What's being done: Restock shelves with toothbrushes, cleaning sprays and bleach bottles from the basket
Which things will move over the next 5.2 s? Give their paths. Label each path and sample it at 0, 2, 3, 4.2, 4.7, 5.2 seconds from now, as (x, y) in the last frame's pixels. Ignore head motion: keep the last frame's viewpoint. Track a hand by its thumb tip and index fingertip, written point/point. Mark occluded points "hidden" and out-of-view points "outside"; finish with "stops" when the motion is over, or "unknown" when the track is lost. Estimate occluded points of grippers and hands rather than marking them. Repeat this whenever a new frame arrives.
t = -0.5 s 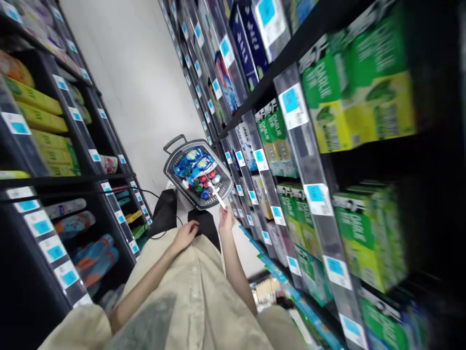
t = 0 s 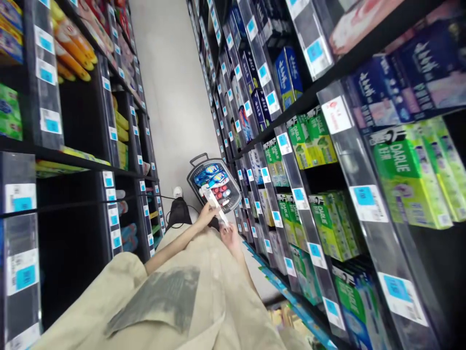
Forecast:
white toothbrush pack: (216, 206) outside hidden outside hidden hidden
left hand: (220, 208)/(217, 202) outside/(178, 14) unknown
right hand: (227, 222)/(225, 221) outside/(180, 30) outside outside outside outside/(196, 16)

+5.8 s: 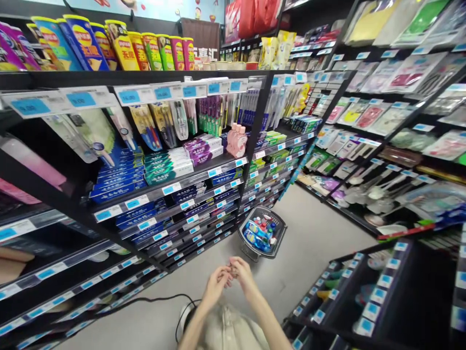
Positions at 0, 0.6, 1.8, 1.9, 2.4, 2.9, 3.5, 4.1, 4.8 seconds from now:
left hand: (230, 271)/(231, 271) (278, 251)/(277, 251) (294, 231)/(290, 231) (294, 231)/(290, 229) (270, 232)/(268, 233) (270, 240)/(269, 240) (288, 239)/(290, 239) (291, 247)/(294, 248) (293, 250)/(296, 251)
right hand: (230, 259)/(230, 260) (284, 253)/(282, 253) (318, 248)/(318, 252) (317, 250)/(318, 254) (296, 269)/(300, 271) (293, 259)/(293, 261) (279, 229)/(276, 229) stops

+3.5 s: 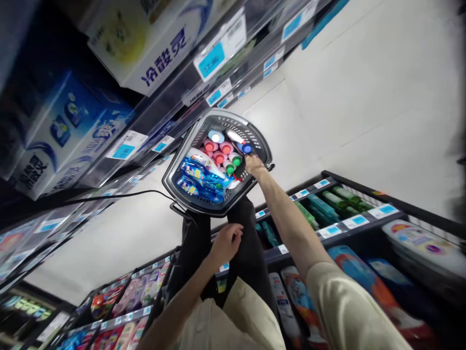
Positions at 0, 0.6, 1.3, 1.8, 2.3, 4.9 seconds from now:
yellow and white toothbrush pack: hidden hidden (240, 149) (253, 193) outside hidden
left hand: (237, 233)/(243, 228) (239, 240)/(244, 240) (240, 246)/(246, 245) (240, 284)/(245, 281) outside/(236, 330) unknown
right hand: (249, 162)/(246, 159) (241, 154)/(243, 156) (244, 156)/(244, 156) (271, 216)/(265, 211) outside unknown

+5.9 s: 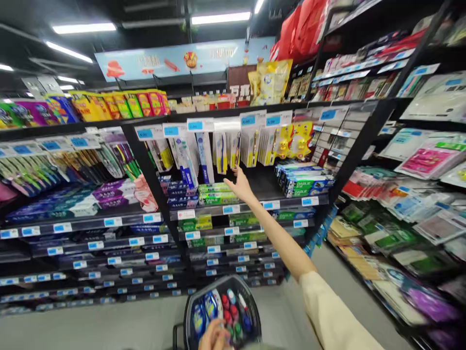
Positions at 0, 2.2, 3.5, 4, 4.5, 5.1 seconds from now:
blue spray bottle: (210, 306) (210, 306) (214, 316) outside outside outside
left hand: (226, 320)/(226, 321) (221, 345)/(218, 321) (221, 336)/(225, 330) outside outside outside
right hand: (224, 180)/(230, 169) outside outside outside unknown

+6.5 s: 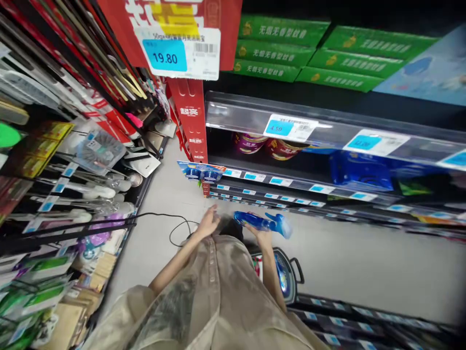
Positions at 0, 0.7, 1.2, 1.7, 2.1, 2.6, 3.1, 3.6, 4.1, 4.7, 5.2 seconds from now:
blue spray bottle: (259, 223) (258, 223) (245, 223) (239, 224) (240, 213) (231, 209) (230, 210) (233, 210) (229, 209) (230, 207) (227, 205)
left hand: (223, 220)/(222, 208) (202, 193)/(196, 180) (209, 191)/(200, 180) (218, 203)/(220, 200) (226, 213)/(228, 206) (228, 216)/(229, 209) (225, 215)/(227, 209) (228, 219)/(227, 207) (223, 217)/(227, 212) (225, 214)/(227, 209) (227, 210)/(225, 203)
right hand: (246, 224)/(250, 216) (245, 222)/(254, 220) (244, 223)/(248, 219) (241, 224)/(243, 223) (240, 213)/(242, 209) (230, 208)/(231, 206) (237, 208)/(231, 205) (238, 210)/(235, 205) (228, 211)/(232, 204) stops

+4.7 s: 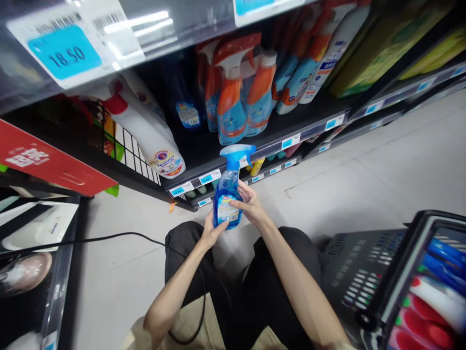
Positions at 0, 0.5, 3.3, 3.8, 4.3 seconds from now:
blue spray bottle: (229, 194) (220, 194) (266, 174) stops
left hand: (229, 220)/(227, 205) (227, 205)/(214, 194) (196, 98)/(158, 81) unknown
right hand: (229, 204)/(231, 180) (234, 194)/(232, 183) (241, 196)/(269, 171) (244, 198)/(274, 173) (242, 204)/(272, 175)

